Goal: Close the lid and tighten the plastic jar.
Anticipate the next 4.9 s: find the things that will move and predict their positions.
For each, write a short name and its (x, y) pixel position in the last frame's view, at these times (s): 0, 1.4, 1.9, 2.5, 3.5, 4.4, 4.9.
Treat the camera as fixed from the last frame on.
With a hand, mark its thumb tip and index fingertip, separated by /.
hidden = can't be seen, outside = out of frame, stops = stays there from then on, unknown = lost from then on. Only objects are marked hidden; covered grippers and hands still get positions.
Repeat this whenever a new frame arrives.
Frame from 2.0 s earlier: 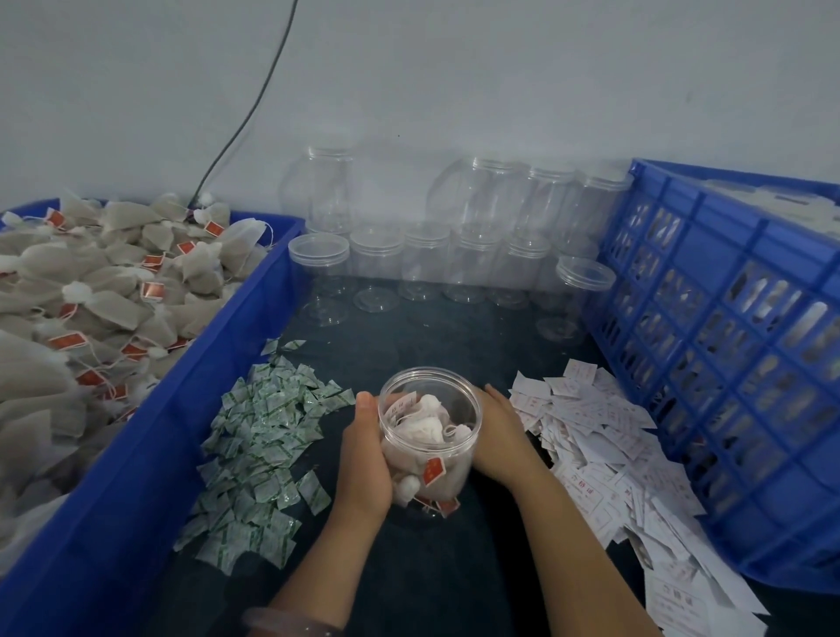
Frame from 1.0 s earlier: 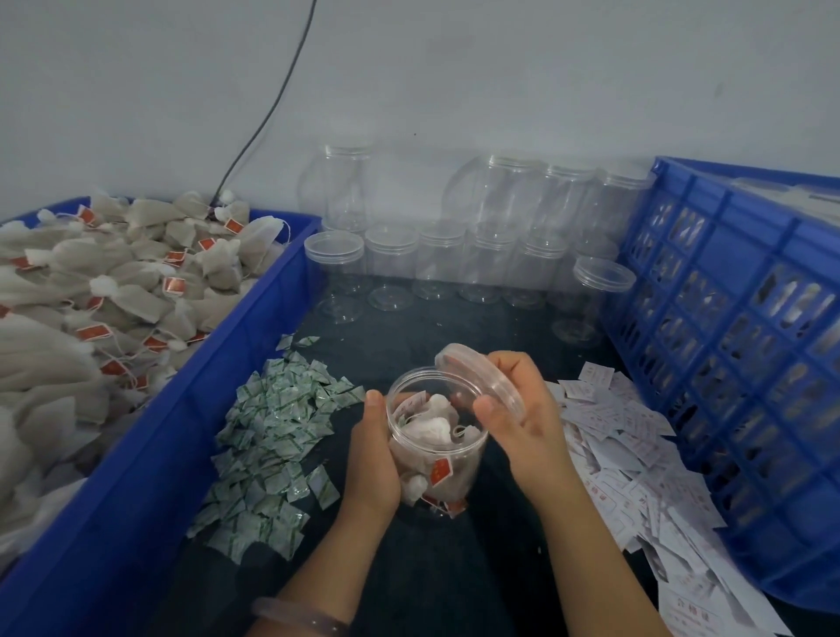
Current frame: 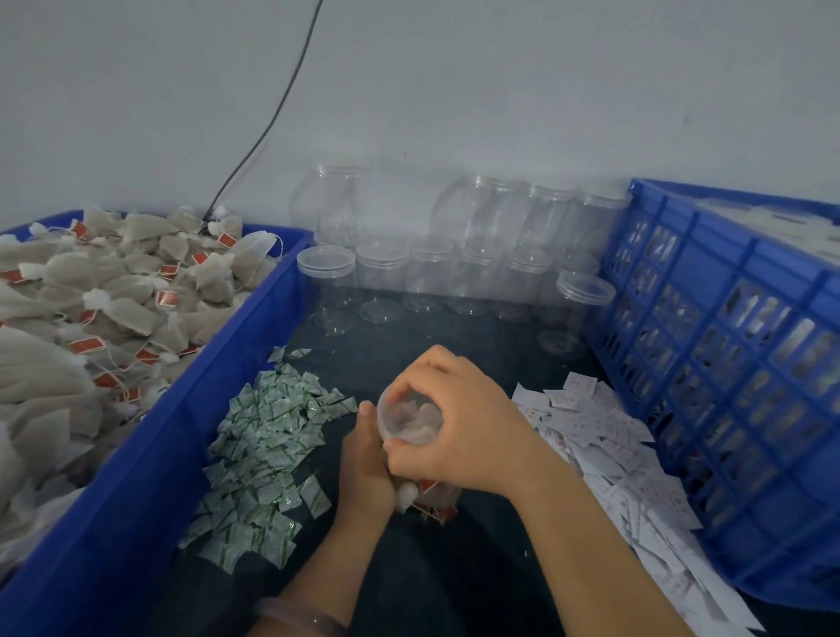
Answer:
clear plastic jar filled with tea bags: (423, 457) (429, 462) (424, 476) (428, 479) stops
clear round plastic lid: (423, 411) (426, 415) (425, 429) (427, 432) (426, 429) (426, 422) (429, 420)
left hand: (369, 396)/(416, 417) (362, 393)/(427, 413) (420, 419)/(427, 419) (377, 398)/(425, 416) (400, 417)/(424, 428) (383, 394)/(421, 416) (380, 407)/(410, 429)
right hand: (383, 451)/(380, 403) (377, 450)/(369, 406) (393, 469)/(361, 423) (391, 470)/(362, 399) (389, 473)/(353, 407) (377, 456)/(360, 408) (371, 459)/(407, 391)

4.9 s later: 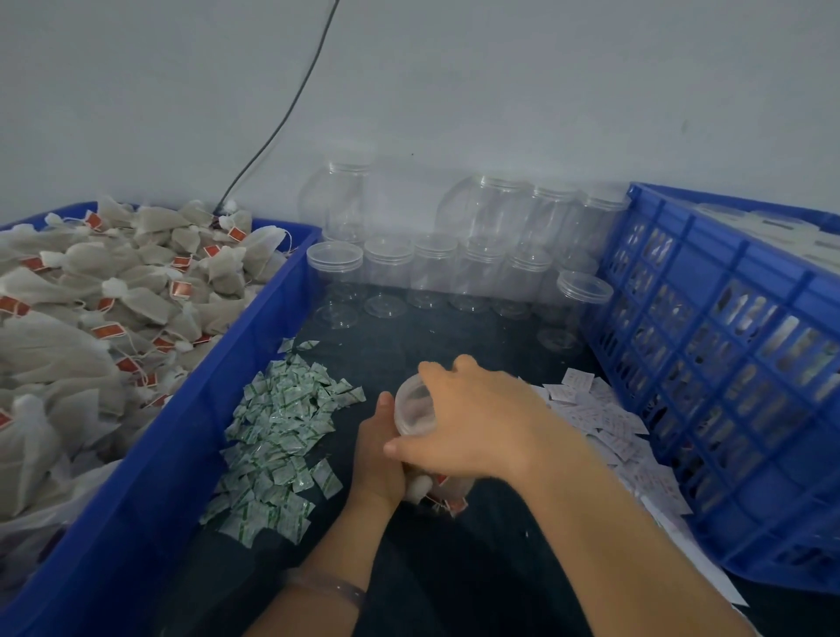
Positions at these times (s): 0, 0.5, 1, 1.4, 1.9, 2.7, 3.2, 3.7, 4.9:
clear plastic jar filled with tea bags: (438, 460) (435, 459) (433, 464) (442, 462) (448, 453) (428, 430) stops
clear round plastic lid: (438, 406) (438, 409) (434, 409) (445, 407) (449, 395) (428, 388) stops
left hand: (389, 396)/(418, 417) (424, 427)/(416, 410) (413, 395)/(424, 419) (419, 380)/(459, 413) (480, 474)/(448, 394) (469, 464)/(418, 381) (463, 463)/(436, 389) (464, 450)/(441, 392) (468, 441)/(445, 392)
right hand: (385, 441)/(417, 379) (370, 458)/(411, 353) (366, 393)/(391, 363) (406, 442)/(399, 378) (401, 423)/(403, 360) (381, 411)/(375, 358) (372, 398)/(383, 354) (381, 402)/(386, 361) (383, 407)/(389, 354)

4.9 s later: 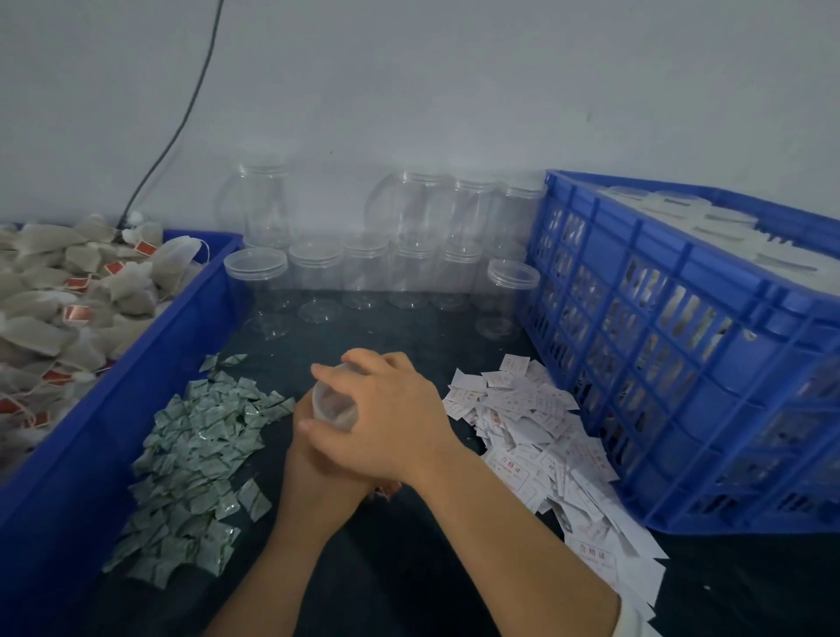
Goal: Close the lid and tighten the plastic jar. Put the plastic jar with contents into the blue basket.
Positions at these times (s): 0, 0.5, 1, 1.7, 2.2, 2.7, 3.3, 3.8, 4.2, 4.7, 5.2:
clear plastic jar filled with tea bags: (357, 437) (349, 434) (367, 440) outside (835, 181) (783, 235) (773, 246) (775, 247) (771, 250) (779, 237) hidden
clear round plastic lid: (352, 397) (345, 387) (366, 402) outside outside (794, 209) (782, 226) (782, 229) (776, 236) (785, 223) hidden
left hand: (399, 441)/(370, 394) (349, 425)/(363, 418) (398, 438)/(364, 398) (839, 114)/outside (805, 193)/(823, 117) (779, 202)/(772, 202) (742, 203)/(732, 217) (769, 218)/(756, 225) (759, 224)/(746, 226) (752, 169)/(758, 165) (508, 77)/(517, 75)
right hand: (302, 418)/(309, 361) (293, 399)/(311, 358) (315, 443)/(363, 368) outside (796, 163)/outside (754, 233)/(772, 207) (755, 252)/(746, 227) (755, 235)/(742, 223) (752, 235)/(743, 223) (762, 179)/(748, 182) (509, 93)/(505, 88)

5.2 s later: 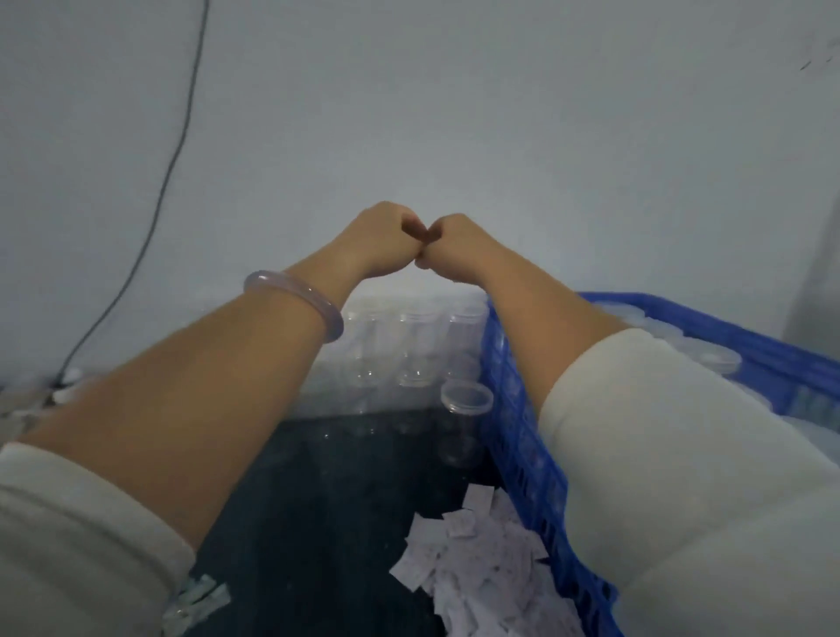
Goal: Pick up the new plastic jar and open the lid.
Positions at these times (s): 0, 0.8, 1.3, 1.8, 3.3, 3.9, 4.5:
clear plastic jar: hidden (200, 341) (207, 340) (230, 328) outside (298, 635) outside
clear round plastic lid: hidden (199, 311) (205, 312) (219, 290) (316, 575) (315, 572) (317, 566)
left hand: (419, 248)/(429, 242) (235, 356)/(215, 315) (230, 355)/(170, 334) (264, 332)/(196, 315) outside/(313, 598) outside/(298, 568) outside/(296, 569)
right hand: (424, 258)/(423, 249) (274, 377)/(279, 369) (235, 370)/(243, 345) (282, 353)/(272, 343) (309, 596)/(335, 525) (309, 596)/(352, 516) (312, 582)/(353, 514)

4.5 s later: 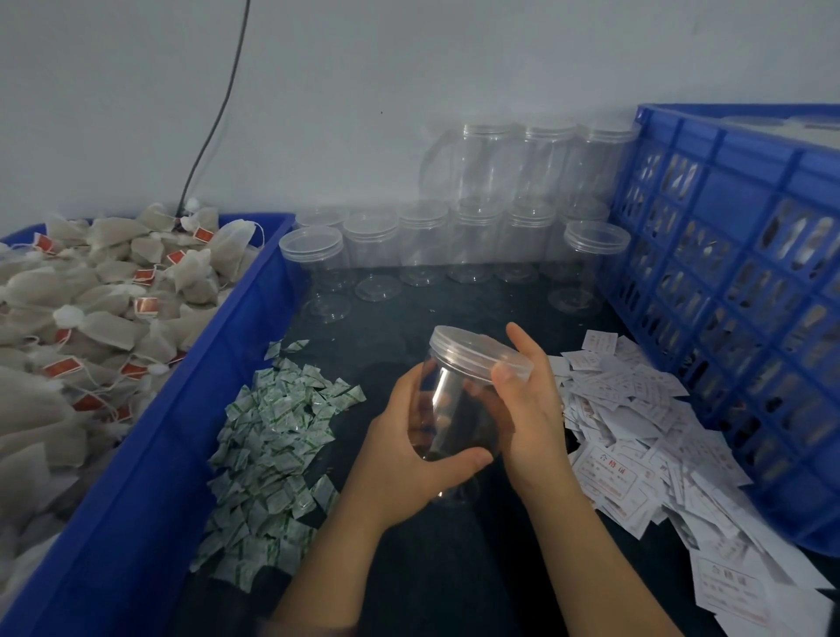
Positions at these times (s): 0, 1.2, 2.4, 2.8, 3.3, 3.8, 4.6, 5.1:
clear plastic jar: (459, 420) (465, 421) (467, 435) (469, 447) (475, 427) (470, 450) (462, 458) (468, 440)
clear round plastic lid: (480, 353) (484, 356) (490, 360) (499, 362) (502, 362) (493, 368) stops
left hand: (486, 463)/(445, 365) (488, 463)/(449, 366) (482, 463)/(455, 382) (483, 460)/(472, 398) (502, 482)/(454, 369) (481, 474)/(470, 395) (480, 465)/(459, 395) (499, 471)/(458, 373)
right hand: (477, 366)/(501, 322) (471, 380)/(511, 316) (474, 379)/(503, 320) (487, 372)/(490, 330) (484, 379)/(505, 326) (496, 373)/(487, 342) (479, 385)/(474, 350) (474, 392)/(484, 350)

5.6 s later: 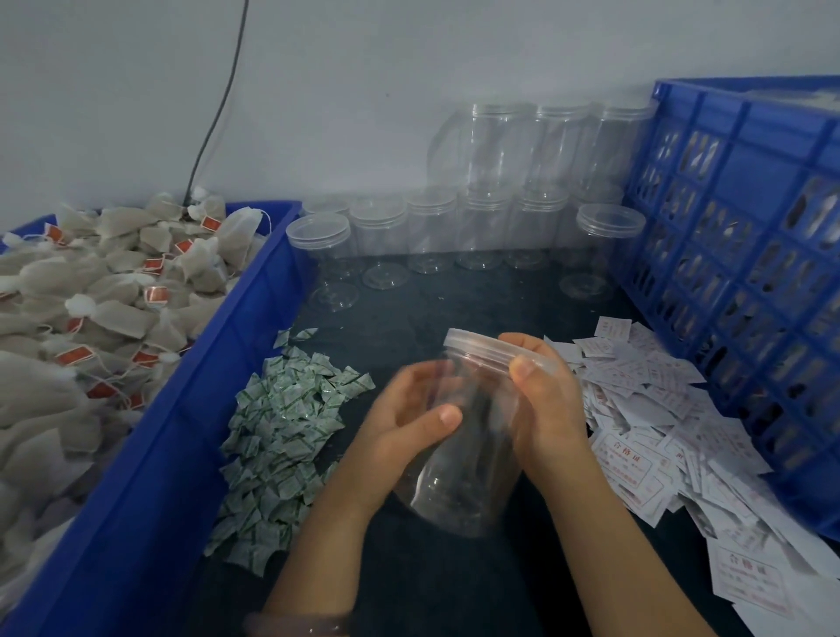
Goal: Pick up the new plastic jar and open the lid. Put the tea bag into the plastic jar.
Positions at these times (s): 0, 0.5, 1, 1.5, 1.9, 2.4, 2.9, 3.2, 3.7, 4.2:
clear plastic jar: (472, 440) (461, 449) (442, 453) (447, 445) (428, 401) (418, 399) (278, 393) (279, 416) stops
clear round plastic lid: (497, 353) (479, 353) (463, 365) (497, 357) (475, 403) (431, 401) stops
white tea bag with red tag: hidden hidden hidden hidden hidden hidden hidden hidden (55, 296) (188, 283)
left hand: (466, 414)/(455, 371) (473, 424)/(486, 394) (447, 411)/(471, 405) (448, 411)/(461, 382) (432, 398)/(411, 342) (353, 355)/(380, 333) (130, 279)/(143, 276) (99, 351)/(97, 345) (88, 282)/(85, 297) (202, 271)/(228, 259)
right hand: (499, 370)/(490, 340) (485, 369)/(466, 357) (482, 354)/(462, 352) (548, 330)/(480, 359) (504, 355)/(487, 373) (374, 472)/(408, 345) (230, 479)/(288, 332) (241, 507)/(296, 356) (232, 532)/(283, 374) (231, 522)/(279, 368)

